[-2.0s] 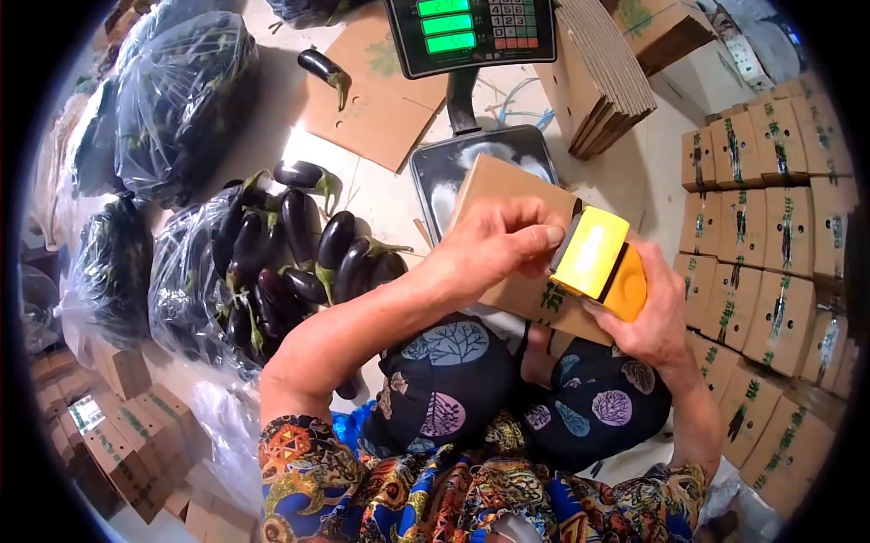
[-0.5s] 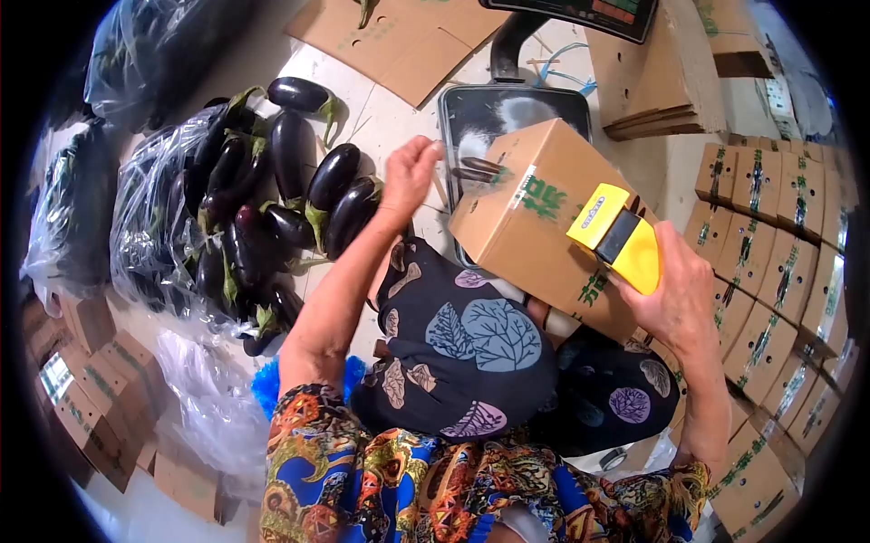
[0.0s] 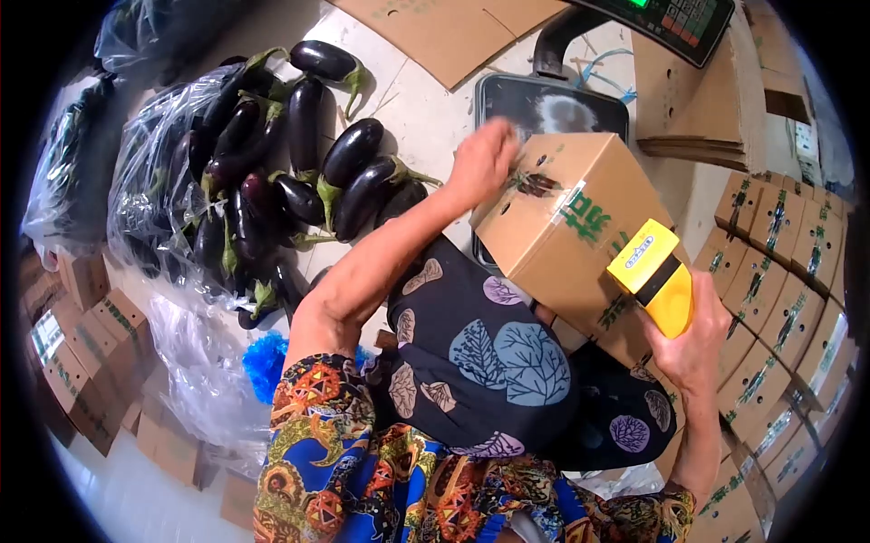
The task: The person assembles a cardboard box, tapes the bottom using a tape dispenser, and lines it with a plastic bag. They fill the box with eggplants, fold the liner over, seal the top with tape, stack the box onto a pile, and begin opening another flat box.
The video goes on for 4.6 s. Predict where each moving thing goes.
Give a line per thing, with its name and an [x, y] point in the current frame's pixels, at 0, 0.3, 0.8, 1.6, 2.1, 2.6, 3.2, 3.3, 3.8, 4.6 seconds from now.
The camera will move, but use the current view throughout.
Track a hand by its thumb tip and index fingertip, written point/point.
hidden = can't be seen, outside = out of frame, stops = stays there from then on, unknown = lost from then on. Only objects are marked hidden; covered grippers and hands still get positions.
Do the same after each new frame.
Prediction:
taped cardboard box with green print: [571, 238] [571, 238] [571, 238] [571, 238] [571, 238] [571, 238] [623, 272] [622, 275] [618, 268] [769, 397]
yellow tape dispenser: [652, 276] [651, 276] [616, 244] [629, 298] [580, 276] [568, 258] [577, 306] [579, 314] [583, 348] [583, 348]
left hand: [520, 147]/[511, 141] [538, 130]/[537, 128] [629, 162]/[623, 121] [624, 154]/[610, 113] [602, 103]/[573, 66] [607, 105]/[577, 82] [600, 125]/[597, 133] [613, 134]/[608, 142] [664, 148]/[654, 161] [801, 365]/[786, 368]
right hand: [648, 310]/[679, 279] [651, 312]/[683, 280] [666, 327]/[703, 300] [652, 340]/[681, 323] [611, 310]/[636, 296] [611, 306]/[618, 296] [694, 298]/[670, 264] [695, 291]/[670, 256] [663, 277]/[640, 247] [739, 482]/[744, 449]

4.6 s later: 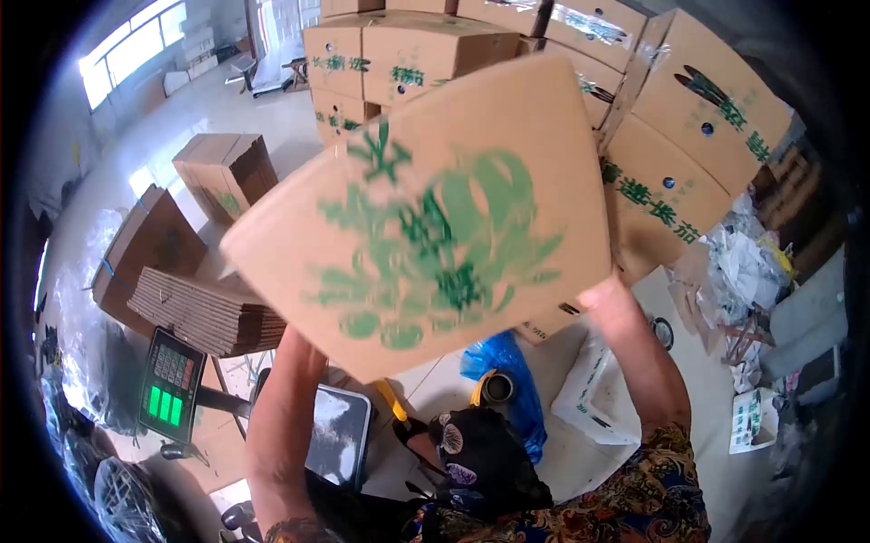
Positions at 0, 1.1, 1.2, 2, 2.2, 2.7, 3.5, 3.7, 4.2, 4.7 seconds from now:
taped cardboard box with green print: [428, 217] [533, 111] stops
untaped folding cardboard box: hidden hidden hidden hidden hidden hidden [226, 281] [278, 296] [260, 267] [240, 508]
left hand: [331, 228]/[364, 229] [504, 171]/[488, 143] [514, 163]/[507, 117] [459, 291]/[464, 266] [386, 372]/[390, 352] [262, 393]/[246, 362] [258, 400]/[250, 373] [259, 434]/[251, 408] [225, 457]/[221, 438] [128, 499]/[122, 466]
right hand: [586, 193]/[539, 200] [556, 208]/[567, 175] [553, 215]/[565, 178] [534, 205]/[553, 173] [474, 229]/[477, 201] [235, 301]/[245, 295] [281, 278]/[279, 266] [331, 310]/[333, 290] [358, 321]/[360, 306] [353, 536]/[352, 520]

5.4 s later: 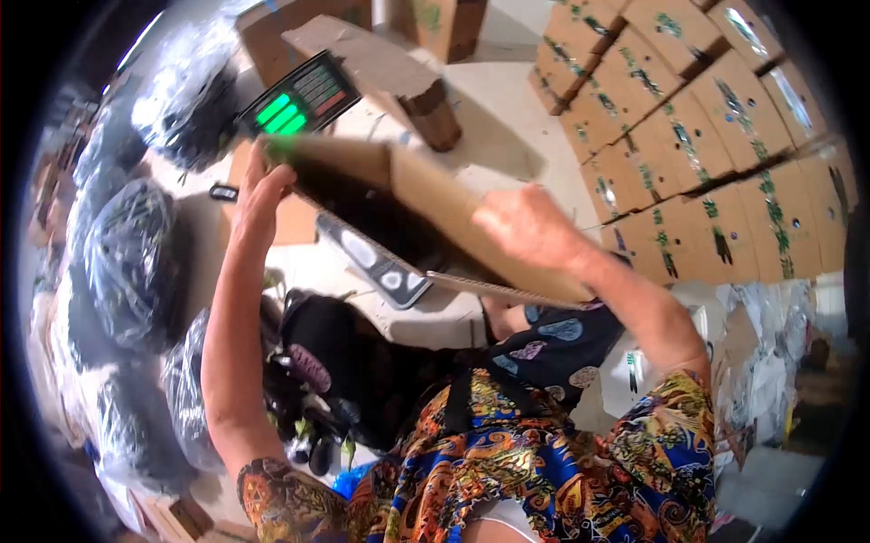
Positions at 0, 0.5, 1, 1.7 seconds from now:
untaped folding cardboard box: [415, 221] [407, 244] stops
left hand: [288, 170]/[286, 139] [302, 247]/[284, 240] [356, 255]/[333, 273] [358, 244]/[339, 249]
right hand: [473, 222]/[492, 214] [408, 155]/[432, 150] [403, 154]/[410, 144] [503, 234]/[487, 217]

